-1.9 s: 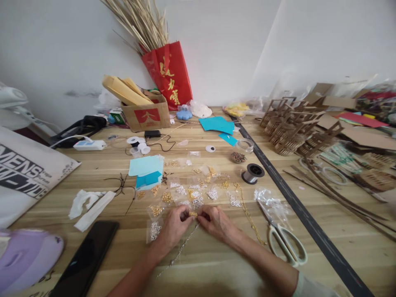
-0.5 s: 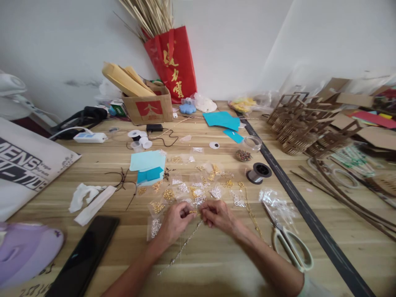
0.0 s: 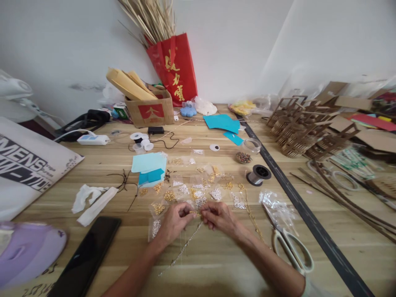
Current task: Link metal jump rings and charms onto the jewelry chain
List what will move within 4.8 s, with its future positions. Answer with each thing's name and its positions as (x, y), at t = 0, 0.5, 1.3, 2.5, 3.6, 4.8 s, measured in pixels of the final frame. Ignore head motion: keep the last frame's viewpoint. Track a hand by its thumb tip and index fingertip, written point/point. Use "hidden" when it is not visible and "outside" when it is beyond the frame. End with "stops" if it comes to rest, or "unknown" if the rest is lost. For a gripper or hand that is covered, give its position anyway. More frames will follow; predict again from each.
gold beaded jewelry chain: (187, 243) (188, 241) (186, 243) (186, 241) (186, 245) (177, 259)
left hand: (198, 214)/(193, 216) (198, 212)/(193, 212) (198, 219)/(199, 215) (194, 214)/(196, 215) (200, 216)/(199, 216) (228, 221)/(229, 230)
right hand: (200, 213)/(201, 218) (201, 212)/(203, 214) (206, 214)/(206, 220) (206, 179)/(205, 181) (232, 228)/(230, 232) (243, 229)/(235, 230)

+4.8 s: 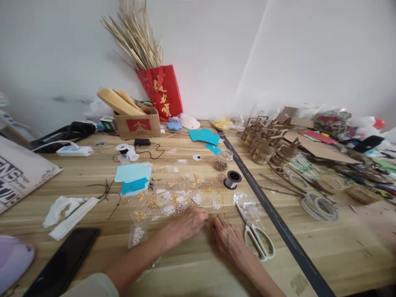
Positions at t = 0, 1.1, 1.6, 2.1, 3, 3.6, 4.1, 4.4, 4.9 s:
gold beaded jewelry chain: (157, 262) hidden (158, 259) (140, 276) (153, 265) (155, 263) (160, 257) (162, 254) (170, 243)
left hand: (206, 221)/(206, 230) (193, 228)/(196, 236) (182, 225)/(182, 233) (184, 231)/(184, 239) (184, 234)/(183, 239) (185, 234)/(185, 239) (185, 232)/(185, 237) (184, 230)/(185, 235) (180, 213)/(181, 217)
right hand: (220, 228)/(213, 230) (198, 232)/(192, 228) (203, 233)/(201, 239) (191, 240)/(186, 232) (191, 240)/(189, 234) (193, 236)/(190, 239) (191, 235)/(191, 237) (191, 235)/(193, 238) (191, 232)/(193, 235)

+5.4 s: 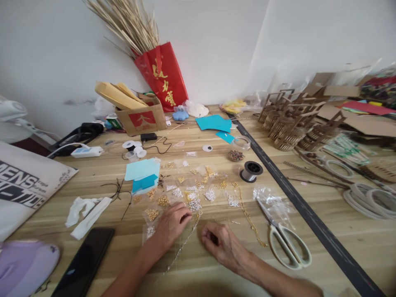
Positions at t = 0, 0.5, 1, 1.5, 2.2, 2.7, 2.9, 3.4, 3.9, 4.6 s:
left hand: (188, 215)/(191, 219) (191, 212)/(192, 218) (192, 211)/(192, 217) (191, 211)/(191, 217) (199, 221)/(196, 222) (203, 221)/(200, 225) (203, 221)/(200, 225) (202, 222)/(200, 225) (201, 224)/(198, 224) (201, 230)/(198, 226)
right hand: (206, 238)/(205, 244) (202, 247)/(202, 252) (201, 255)/(201, 259) (199, 258)/(201, 262) (204, 228)/(206, 235) (206, 226)/(208, 234) (206, 227)/(207, 234) (206, 226)/(208, 234) (206, 226)/(208, 234) (206, 229)/(209, 237)

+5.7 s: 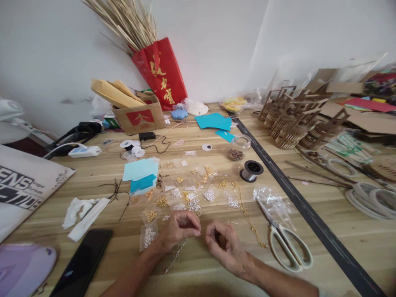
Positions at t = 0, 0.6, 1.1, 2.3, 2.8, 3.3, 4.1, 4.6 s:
right hand: (207, 238)/(211, 245) (206, 241)/(210, 246) (206, 240)/(211, 246) (205, 237)/(207, 243) (206, 236)/(208, 244) (206, 237)/(209, 244) (202, 233)/(205, 234) (202, 235)/(205, 240)

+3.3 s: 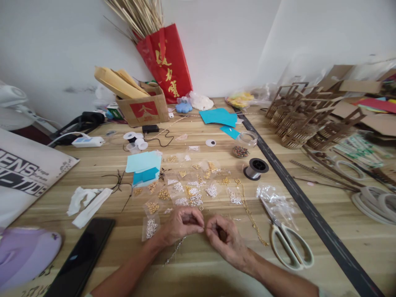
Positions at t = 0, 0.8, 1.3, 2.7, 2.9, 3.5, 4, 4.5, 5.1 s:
right hand: (208, 231)/(211, 239) (204, 227)/(207, 229) (204, 229)/(207, 234) (202, 231)/(205, 236) (202, 233)/(206, 233) (205, 227)/(206, 232) (204, 227)/(204, 231) (204, 231)/(203, 223) (205, 227)/(201, 228)

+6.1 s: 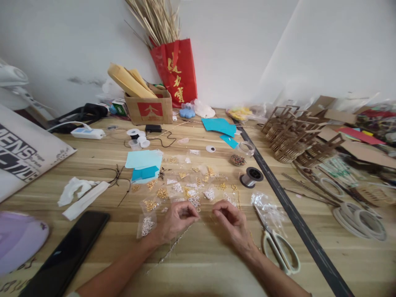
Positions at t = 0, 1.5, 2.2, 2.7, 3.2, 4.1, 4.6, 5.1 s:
gold beaded jewelry chain: (173, 245) hidden hidden hidden (183, 239) stops
left hand: (202, 220)/(198, 220) (209, 232)/(209, 238) (211, 223)/(214, 228) (210, 224)/(213, 228) (204, 214)/(198, 216) (204, 218)/(199, 217) stops
right hand: (216, 211)/(214, 215) (212, 212)/(211, 216) (213, 210)/(212, 213) (213, 209)/(212, 213) (211, 210)/(212, 215) (208, 216)/(206, 223) (208, 217)/(207, 223) (209, 221)/(207, 226)

